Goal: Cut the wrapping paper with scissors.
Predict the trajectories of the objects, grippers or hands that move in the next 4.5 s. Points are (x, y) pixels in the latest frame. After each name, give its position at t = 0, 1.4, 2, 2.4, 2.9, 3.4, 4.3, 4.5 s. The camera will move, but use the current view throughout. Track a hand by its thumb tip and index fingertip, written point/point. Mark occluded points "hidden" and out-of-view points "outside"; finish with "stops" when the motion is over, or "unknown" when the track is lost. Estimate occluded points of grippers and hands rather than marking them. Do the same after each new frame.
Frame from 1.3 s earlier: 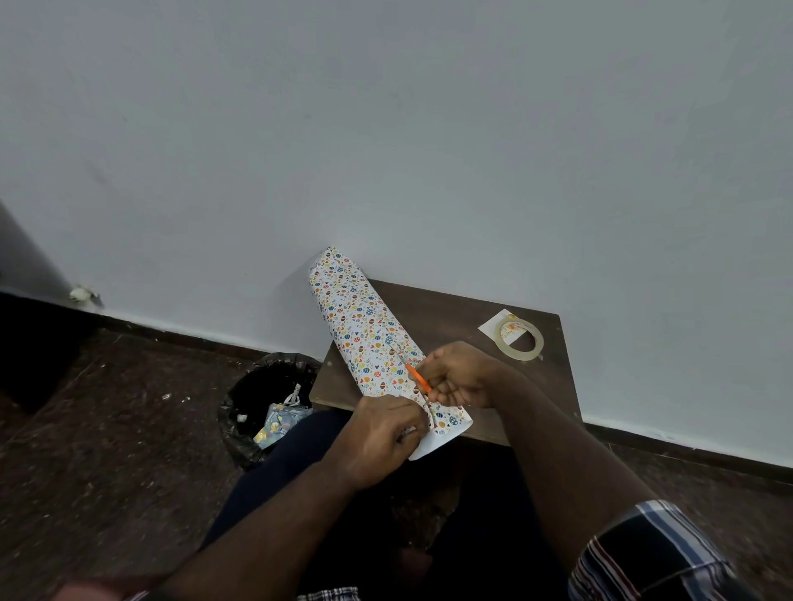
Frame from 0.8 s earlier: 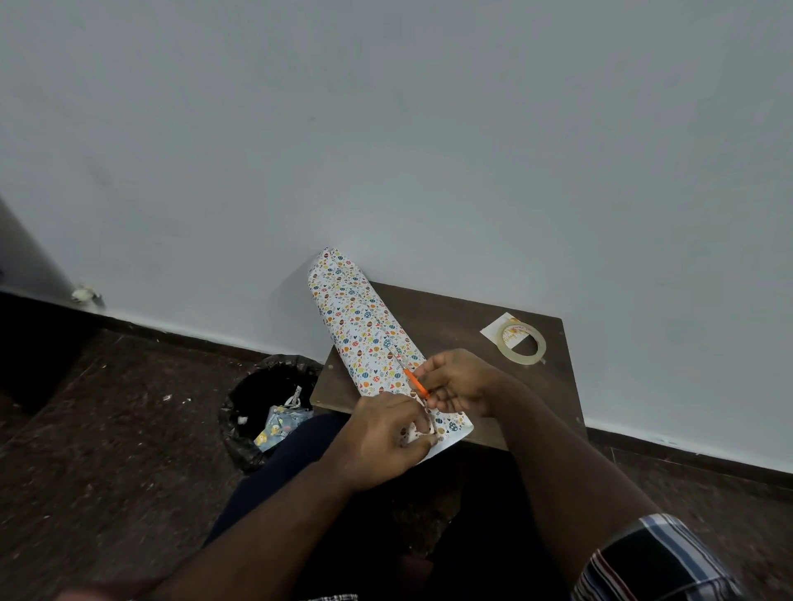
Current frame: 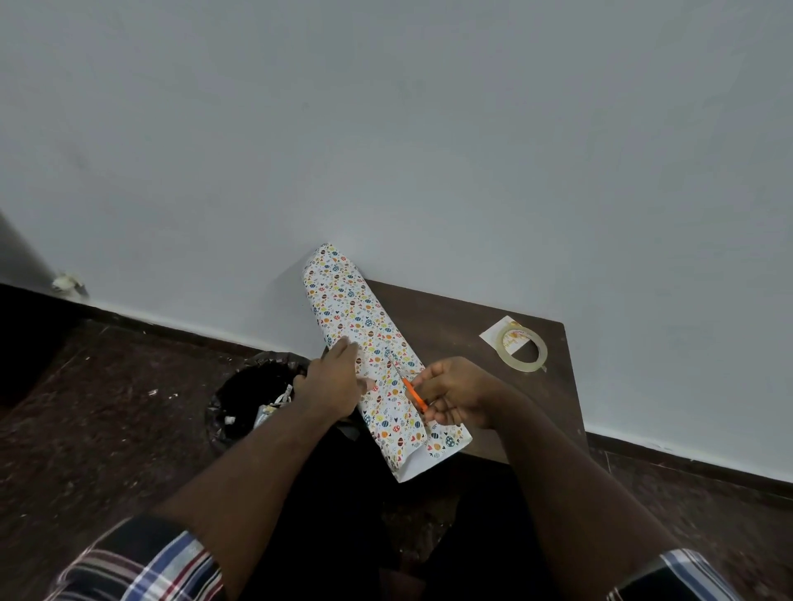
orange-handled scissors: (411, 392) (405, 381) (403, 377) (402, 377) (399, 373) (397, 369) stops
right hand: (417, 396)/(413, 394) (407, 382)/(408, 389) (406, 377)/(407, 384) (404, 377)/(408, 384) (398, 373)/(401, 383) (394, 366)/(397, 378) (399, 368)/(403, 376) (392, 363)/(398, 372)

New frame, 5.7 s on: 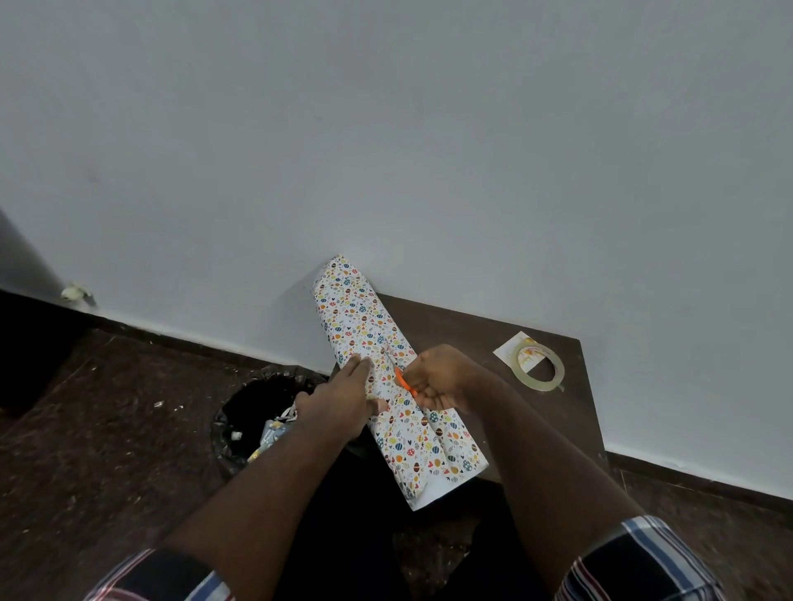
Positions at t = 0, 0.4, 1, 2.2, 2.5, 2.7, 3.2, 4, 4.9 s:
orange-handled scissors: (400, 378) (399, 377) (396, 372) (393, 367) (392, 363) (392, 362) (389, 359) (384, 354) (381, 347)
left hand: (383, 398)/(365, 356) (384, 399)/(366, 356) (382, 399)/(365, 356) (383, 400)/(365, 355) (386, 402)/(364, 349) (387, 405)/(363, 345) stops
right hand: (404, 381)/(408, 388) (401, 378)/(406, 384) (399, 374)/(402, 381) (395, 365)/(400, 372) (392, 361)/(399, 368) (393, 361)/(399, 369) (393, 359)/(397, 367) (386, 354)/(389, 359) (384, 347)/(389, 354)

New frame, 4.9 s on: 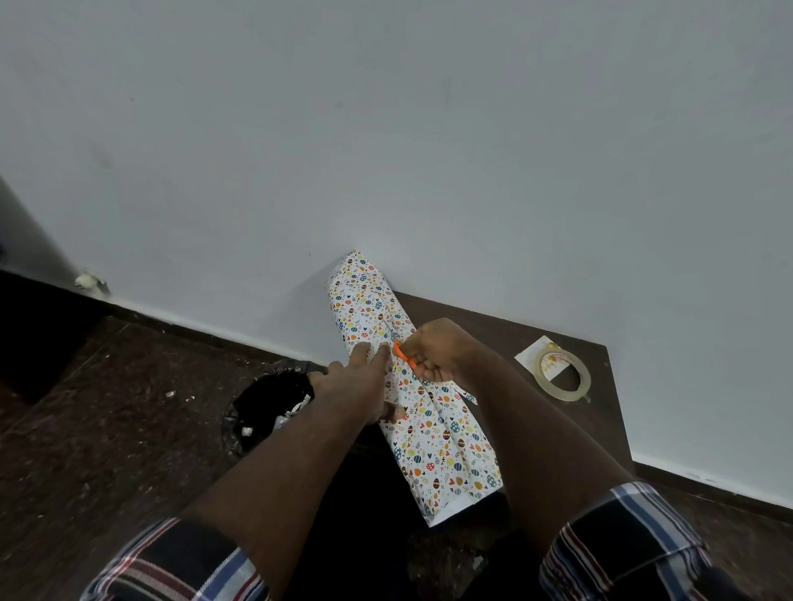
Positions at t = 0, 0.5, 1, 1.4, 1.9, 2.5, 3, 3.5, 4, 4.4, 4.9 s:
orange-handled scissors: (399, 351) (397, 347) (396, 345) (393, 341) (396, 342) (394, 337) (391, 334) (391, 334) (394, 332) (404, 331) (447, 388)
colorful patterned wrapping paper: (404, 383) (404, 383) (403, 383) (402, 383) (404, 384) (404, 383) (405, 384) (401, 382) (404, 382) (406, 380) (458, 459)
left hand: (407, 416)/(383, 342) (405, 415)/(383, 343) (406, 414)/(384, 343) (407, 416)/(384, 343) (399, 412)/(382, 342) (404, 414)/(383, 341) (404, 417)/(382, 343) (371, 348)/(353, 355) (382, 349)/(367, 349) (380, 339)/(374, 341) (415, 401)/(416, 400)
right hand: (403, 351)/(407, 359) (399, 349)/(403, 356) (399, 346)/(404, 355) (395, 343)/(399, 350) (397, 343)/(400, 349) (396, 335)/(401, 343) (390, 332)/(398, 339) (392, 333)/(394, 337) (395, 337)/(396, 339) (399, 334)/(402, 338) (441, 388)/(446, 391)

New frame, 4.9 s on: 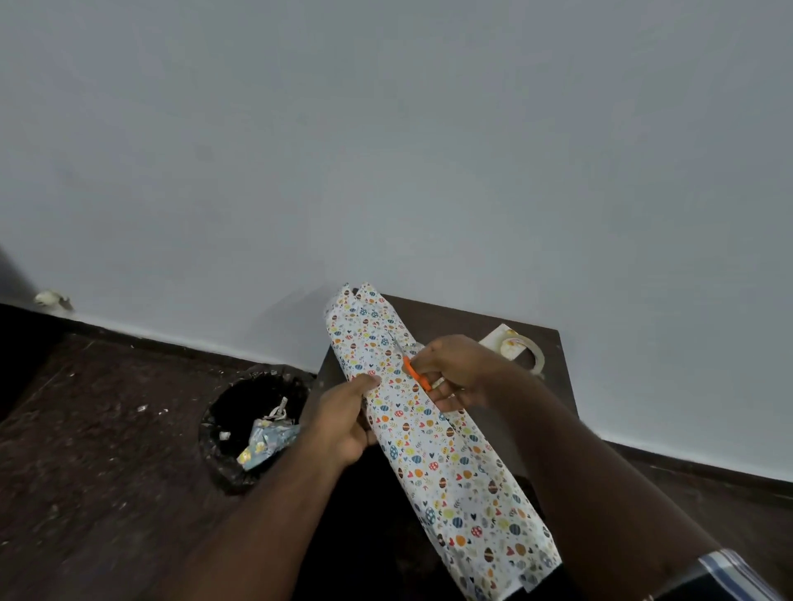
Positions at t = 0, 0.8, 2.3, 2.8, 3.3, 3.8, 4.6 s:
orange-handled scissors: (411, 369) (434, 406) (437, 415) (424, 401) (420, 400) (419, 398) (418, 391)
colorful patterned wrapping paper: (425, 434) (445, 472) (444, 466) (441, 455) stops
left hand: (383, 384)/(385, 385) (398, 376)/(412, 361) (395, 357)/(410, 368) (392, 353)/(406, 365) (387, 348)/(409, 356) (378, 345)/(392, 355) (378, 346)/(392, 354)
right hand: (406, 369)/(411, 373) (434, 407)/(434, 408) (440, 418)/(436, 416) (426, 405)/(423, 400) (422, 406)/(418, 403) (423, 403)/(419, 401) (422, 397)/(416, 394)

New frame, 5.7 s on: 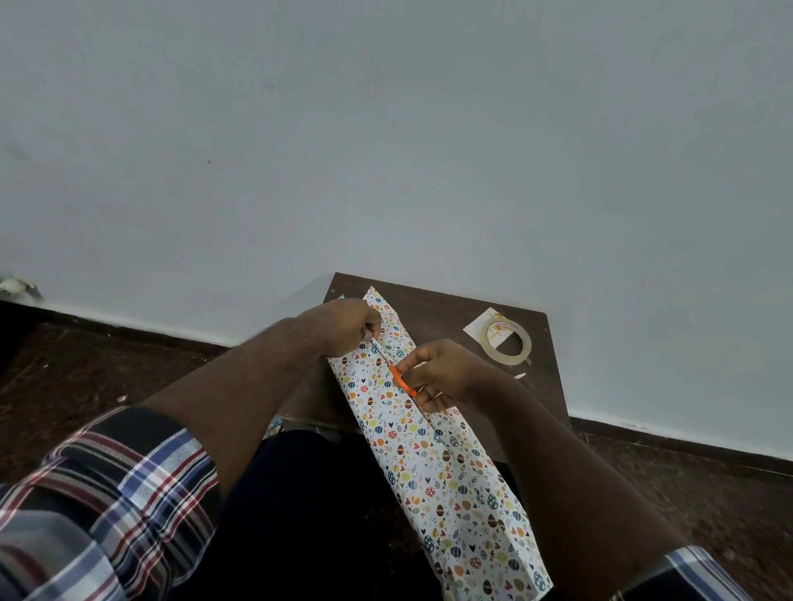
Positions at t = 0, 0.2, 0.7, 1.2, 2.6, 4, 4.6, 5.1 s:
orange-handled scissors: (398, 377) (396, 374) (397, 374) (394, 372) (391, 364) (393, 359) (392, 354) (389, 353)
colorful patterned wrapping paper: (425, 439) (424, 438) (424, 437) (423, 434) (424, 433) (424, 425) stops
left hand: (363, 329)/(374, 339) (362, 330)/(374, 338) (350, 325)/(369, 327) (345, 323)/(361, 331) (352, 319)/(367, 324) (357, 313)/(365, 316) stops
right hand: (406, 379)/(400, 377) (402, 376)/(398, 375) (404, 380)/(397, 374) (400, 377)/(394, 371) (397, 370)/(390, 364) (396, 362)/(390, 359) stops

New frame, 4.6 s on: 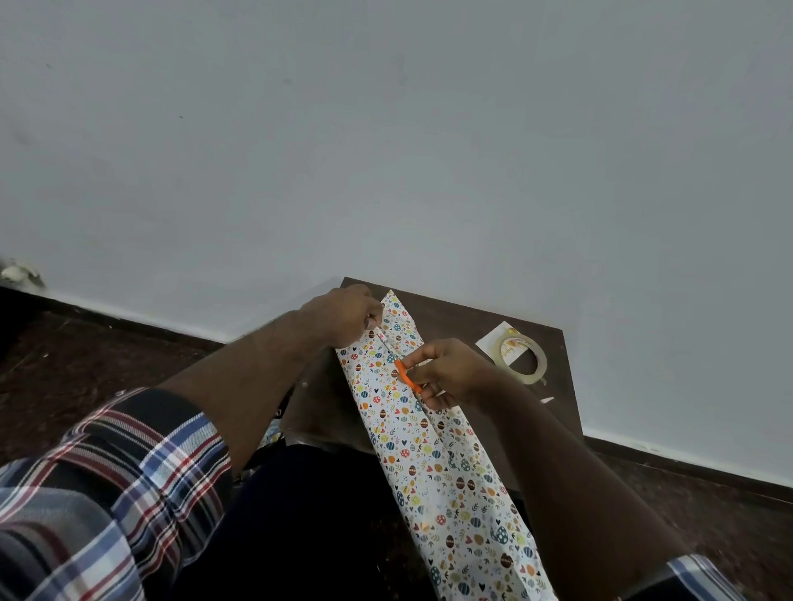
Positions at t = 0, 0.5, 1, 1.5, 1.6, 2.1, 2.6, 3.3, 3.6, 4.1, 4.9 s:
orange-handled scissors: (403, 371) (400, 368) (401, 367) (399, 366) stops
colorful patterned wrapping paper: (432, 444) (431, 442) (426, 433) (426, 433) (425, 432) (425, 427) (423, 427) (426, 427) (425, 426) (424, 426) (425, 432)
left hand: (364, 320)/(374, 327) (363, 320)/(371, 329) (365, 319)/(376, 324) (363, 317)/(374, 321) (365, 316)/(373, 320) (361, 315)/(372, 318) (359, 315)/(371, 317) (359, 313)/(371, 317) (360, 312)/(371, 316) (353, 304)/(350, 294) (365, 339)/(332, 321)
right hand: (410, 377)/(403, 373) (406, 374)/(399, 371) (408, 374)/(401, 368) (405, 373)/(397, 364) (404, 372)/(397, 365) (406, 371)/(398, 362) (400, 363)/(394, 360) stops

